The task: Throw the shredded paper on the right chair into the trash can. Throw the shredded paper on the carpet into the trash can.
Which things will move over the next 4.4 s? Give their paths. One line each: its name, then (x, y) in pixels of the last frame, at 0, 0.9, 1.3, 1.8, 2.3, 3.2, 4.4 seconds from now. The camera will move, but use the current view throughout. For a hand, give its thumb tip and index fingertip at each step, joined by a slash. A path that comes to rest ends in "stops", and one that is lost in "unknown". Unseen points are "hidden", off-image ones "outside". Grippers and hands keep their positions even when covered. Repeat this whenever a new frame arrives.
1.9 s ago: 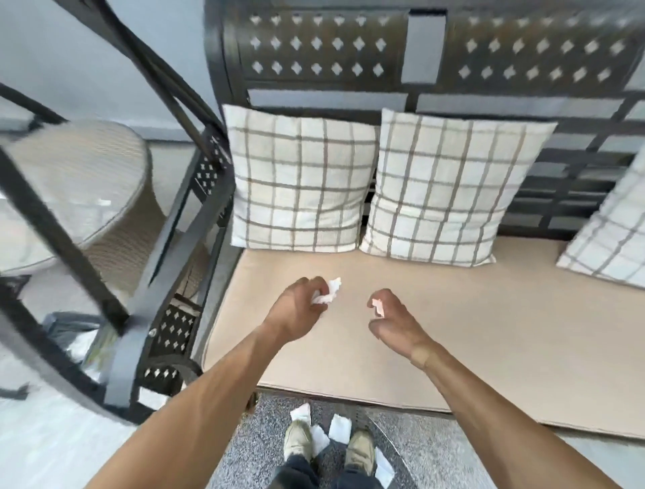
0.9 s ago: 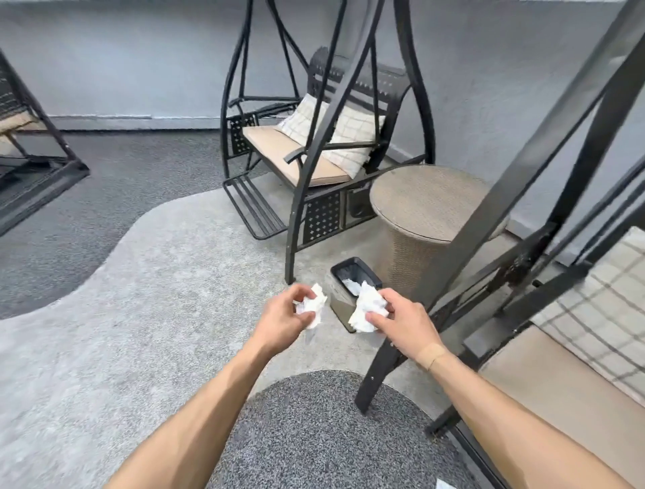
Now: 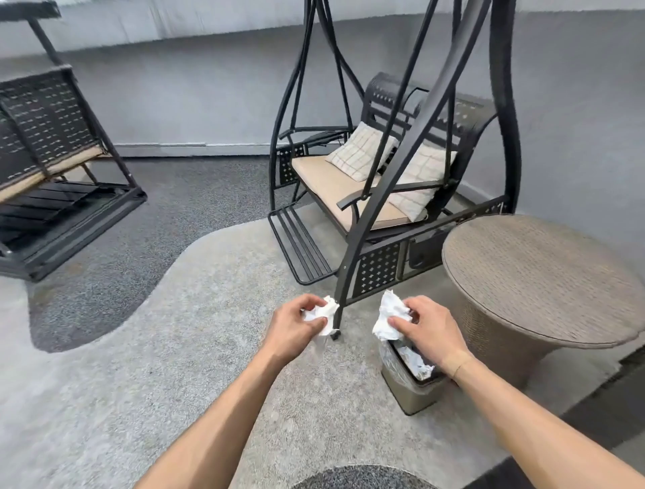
crumpled white paper piece: (322, 315) (394, 220) (411, 264) (411, 326) (416, 334) hidden hidden
crumpled white paper piece: (390, 316) (434, 240) (443, 290) (428, 351) (422, 348) hidden hidden
left hand: (326, 321)/(328, 306) (397, 224)/(401, 216) (412, 265)/(415, 262) (411, 325)/(414, 321) (413, 335)/(414, 329) (459, 275)/(478, 268) outside
right hand: (389, 318)/(398, 315) (432, 241)/(440, 240) (444, 291)/(451, 289) (428, 348)/(437, 352) (428, 353)/(435, 356) (466, 293)/(490, 294) unknown

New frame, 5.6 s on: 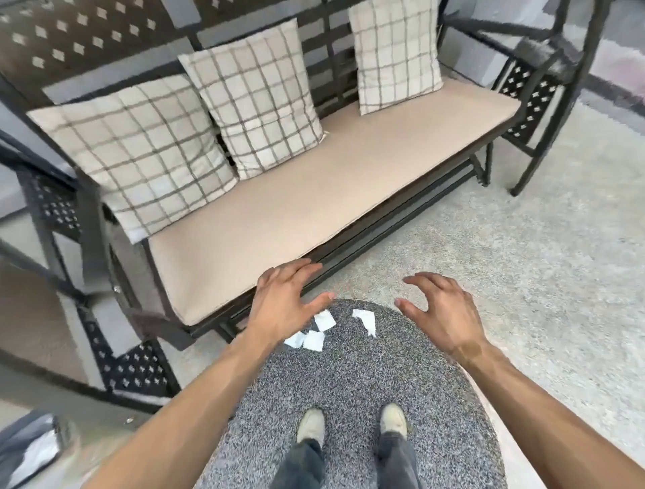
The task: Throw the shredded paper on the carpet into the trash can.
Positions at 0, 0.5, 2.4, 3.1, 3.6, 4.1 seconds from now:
small white paper scrap: (294, 340) (294, 340) (303, 344) (314, 350) (308, 348) (298, 340)
long torn white paper scrap: (366, 321) (366, 321) (355, 326) (343, 329) (333, 332) (331, 327)
left hand: (332, 291)/(321, 260) (332, 323)/(322, 306) (296, 349)/(307, 332) (305, 350)/(313, 343) (307, 350)/(309, 343) (294, 344)/(296, 333)
right hand: (397, 300)/(404, 279) (364, 313)/(366, 299) (359, 326)/(357, 326) unknown

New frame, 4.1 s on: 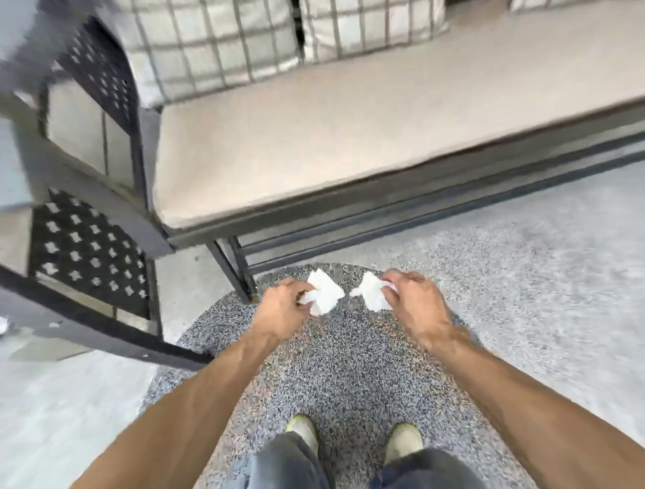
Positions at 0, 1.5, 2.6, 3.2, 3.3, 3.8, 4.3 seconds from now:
small white paper scrap: (313, 298) hidden hidden outside outside outside outside
square white paper scrap: (324, 290) hidden hidden hidden hidden outside outside
square white paper scrap: (374, 289) hidden hidden outside outside outside outside
long torn white paper scrap: (372, 295) hidden hidden outside outside outside outside

